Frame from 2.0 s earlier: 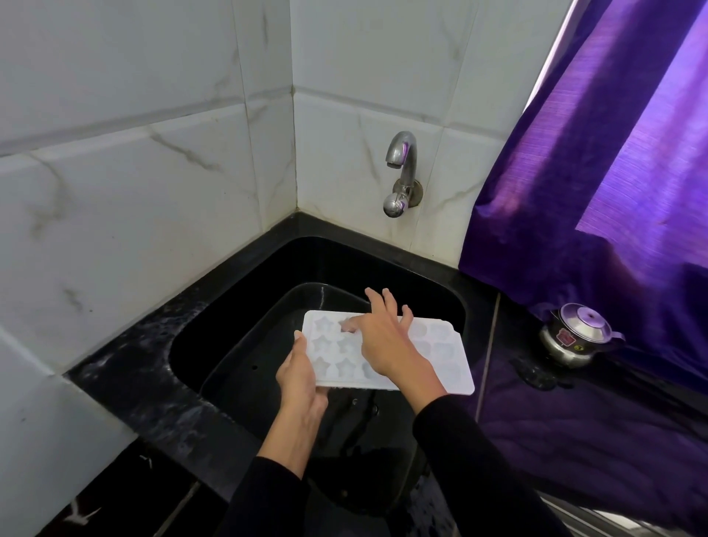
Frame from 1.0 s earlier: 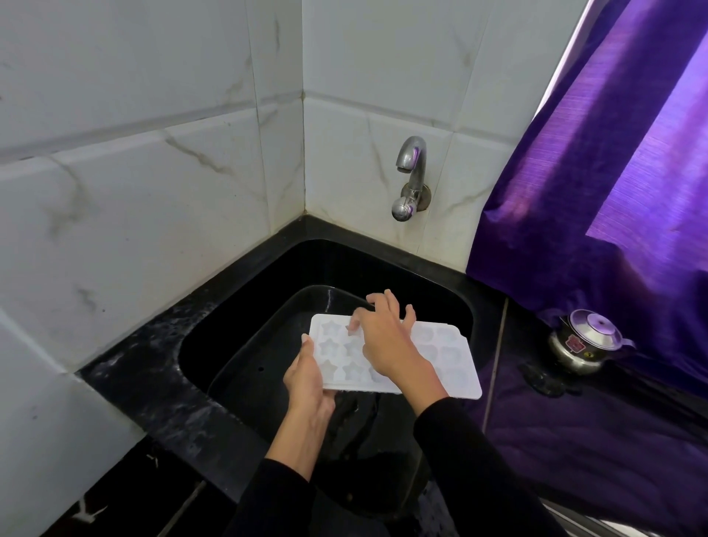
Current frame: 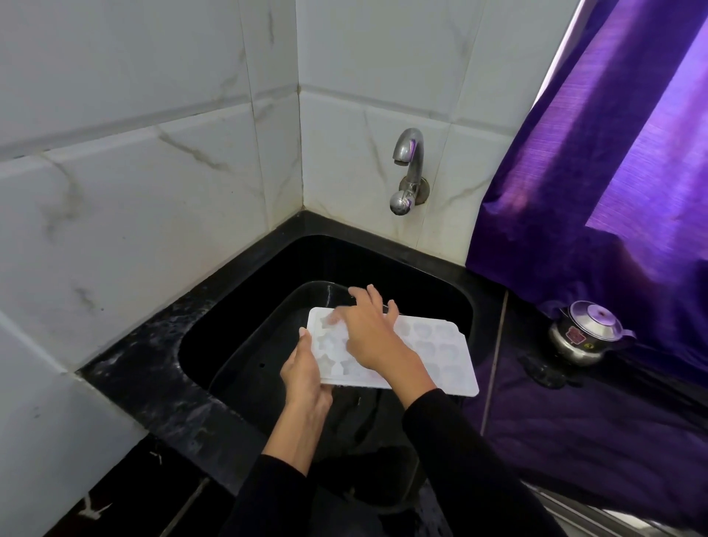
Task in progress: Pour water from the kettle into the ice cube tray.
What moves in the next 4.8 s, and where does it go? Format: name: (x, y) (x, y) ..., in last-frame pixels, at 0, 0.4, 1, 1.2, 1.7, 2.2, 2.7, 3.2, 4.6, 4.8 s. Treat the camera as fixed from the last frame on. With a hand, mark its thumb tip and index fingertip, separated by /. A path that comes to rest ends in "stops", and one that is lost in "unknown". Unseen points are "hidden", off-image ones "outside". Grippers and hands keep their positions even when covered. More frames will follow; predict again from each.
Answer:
white ice cube tray: (391, 352) (374, 341) (369, 340) (368, 341) (367, 338) (372, 338) stops
left hand: (309, 328)/(323, 333) (295, 324)/(310, 329) (289, 325)/(303, 330) (288, 324)/(303, 329) (286, 324)/(300, 328) (291, 322)/(307, 327) stops
right hand: (357, 335)/(327, 312) (462, 330)/(433, 308) (452, 350)/(428, 325) (458, 360)/(422, 335) (456, 354)/(430, 317) (445, 357)/(405, 331) (441, 361)/(404, 336) (425, 358)/(388, 329) (410, 363)/(380, 335) (411, 360)/(384, 326)

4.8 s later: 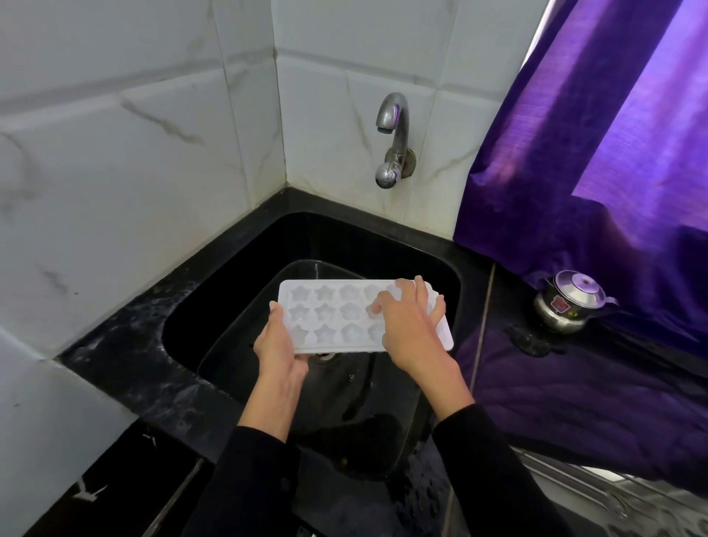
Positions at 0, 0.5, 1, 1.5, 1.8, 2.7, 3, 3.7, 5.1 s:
white ice cube tray: (363, 314) (367, 316) (367, 314) (364, 312) (365, 315) (366, 314) (370, 315) (374, 317) (377, 322)
right hand: (399, 333)/(372, 301) (383, 333)/(346, 309) (384, 331)/(346, 306) (380, 330)/(344, 307) (382, 331)/(345, 308) (380, 323)/(347, 296) (352, 336)/(320, 302) (352, 325)/(328, 307) (319, 333)/(304, 310)

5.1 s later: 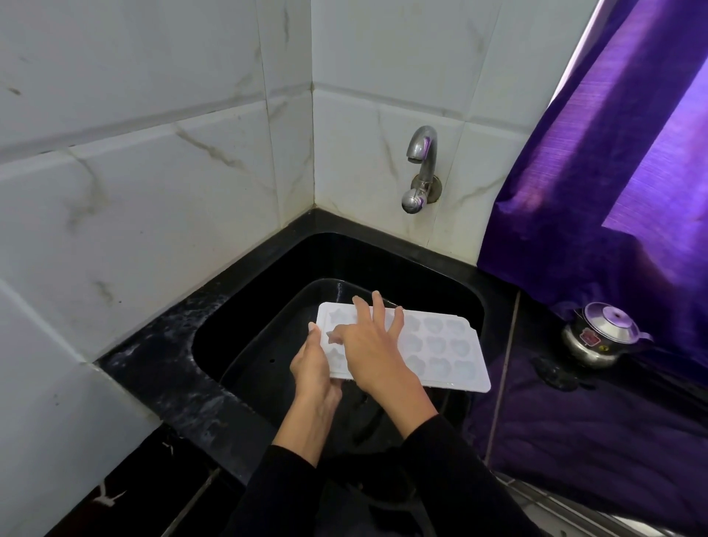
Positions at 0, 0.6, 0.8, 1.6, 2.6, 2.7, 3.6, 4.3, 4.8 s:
white ice cube tray: (400, 345) (379, 335) (373, 332) (371, 333) (377, 336) stops
left hand: (317, 324)/(330, 332) (299, 319)/(314, 325) (292, 317)/(309, 321) (292, 317)/(309, 322) (298, 318)/(313, 323) stops
right hand: (342, 352)/(328, 329) (474, 347)/(426, 302) (486, 372)/(444, 333) (473, 387)/(435, 338) (464, 383)/(425, 344) (460, 382)/(417, 342) (456, 384)/(419, 355) (457, 387)/(416, 352) (456, 385)/(416, 345)

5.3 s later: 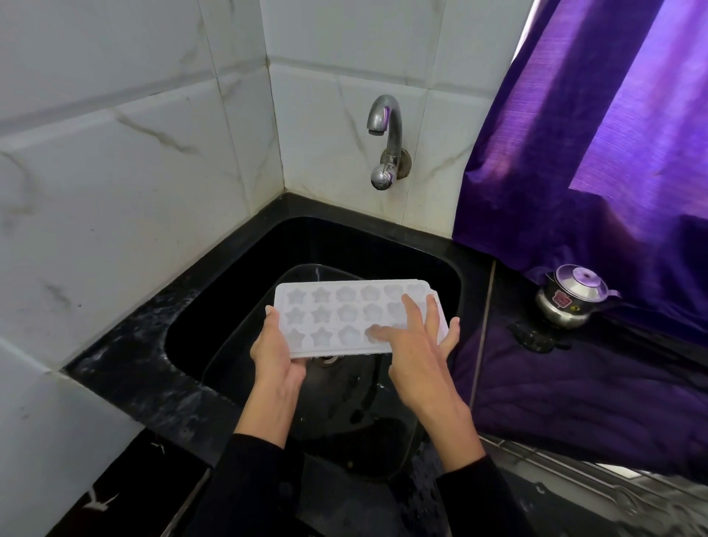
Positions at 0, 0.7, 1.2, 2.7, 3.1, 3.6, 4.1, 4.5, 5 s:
white ice cube tray: (360, 317) (360, 317) (362, 318) (363, 321) (367, 322) (373, 322) stops
left hand: (277, 306)/(293, 309) (276, 306)/(294, 309) (279, 306)/(295, 309) (280, 310)/(297, 314) (282, 310)/(300, 313) (286, 310)/(303, 314) (285, 309)/(301, 313) (287, 309)/(306, 312) (289, 308)/(309, 313)
right hand: (414, 357)/(369, 325) (412, 358)/(372, 327) (413, 354)/(373, 319) (386, 358)/(345, 339) (378, 356)/(334, 325) (356, 356)/(322, 335) (349, 351)/(321, 334) (359, 348)/(325, 326) (319, 351)/(296, 336)

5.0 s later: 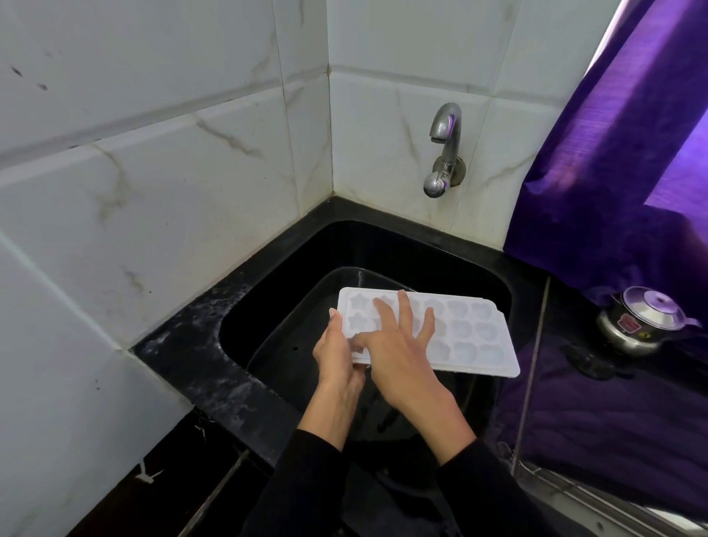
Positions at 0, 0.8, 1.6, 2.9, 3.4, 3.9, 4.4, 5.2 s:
white ice cube tray: (426, 330) (420, 329) (435, 338) (442, 362) (429, 351) (414, 387) (495, 443) (686, 460)
left hand: (340, 310)/(358, 316) (337, 312)/(353, 317) (354, 323)/(367, 328) (393, 366)/(387, 381) (385, 363)/(390, 379) (345, 381)/(362, 392) (384, 379)/(382, 385) (561, 410)/(552, 396)
right hand: (367, 355)/(345, 338) (436, 326)/(409, 281) (508, 325)/(495, 336) (454, 337)/(449, 307) (445, 339)/(440, 314) (447, 380)/(451, 355) (556, 450)/(570, 431) outside

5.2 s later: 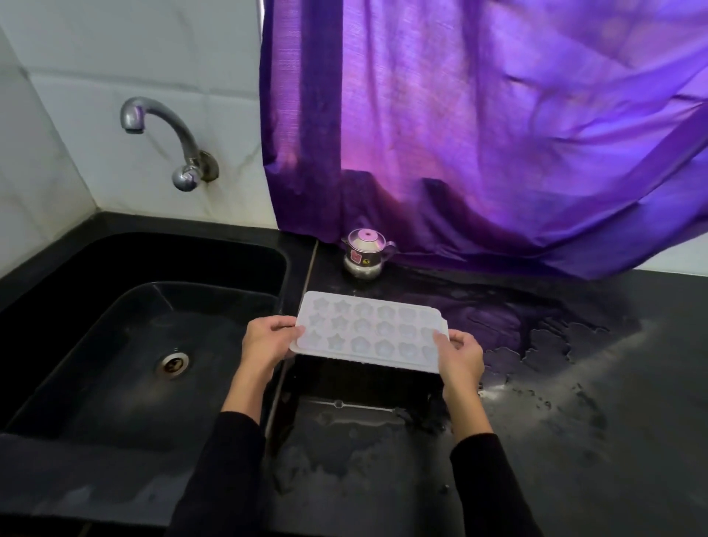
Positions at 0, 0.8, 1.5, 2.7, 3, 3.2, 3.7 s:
small steel kettle with pink lid: (365, 254) (365, 254) (365, 254) (416, 234) (443, 271) (459, 293) (470, 313)
left hand: (302, 332)/(297, 324) (306, 345)/(305, 336) (376, 287)/(352, 271) (420, 284)/(390, 235) (455, 326)/(418, 273) (478, 352)/(443, 298) (486, 372)/(473, 327)
right hand: (439, 330)/(444, 333) (429, 340)/(429, 341) (384, 253)/(399, 255) (426, 232)/(434, 244) (463, 255)/(466, 267) (478, 272)/(484, 282) (478, 289)/(488, 302)

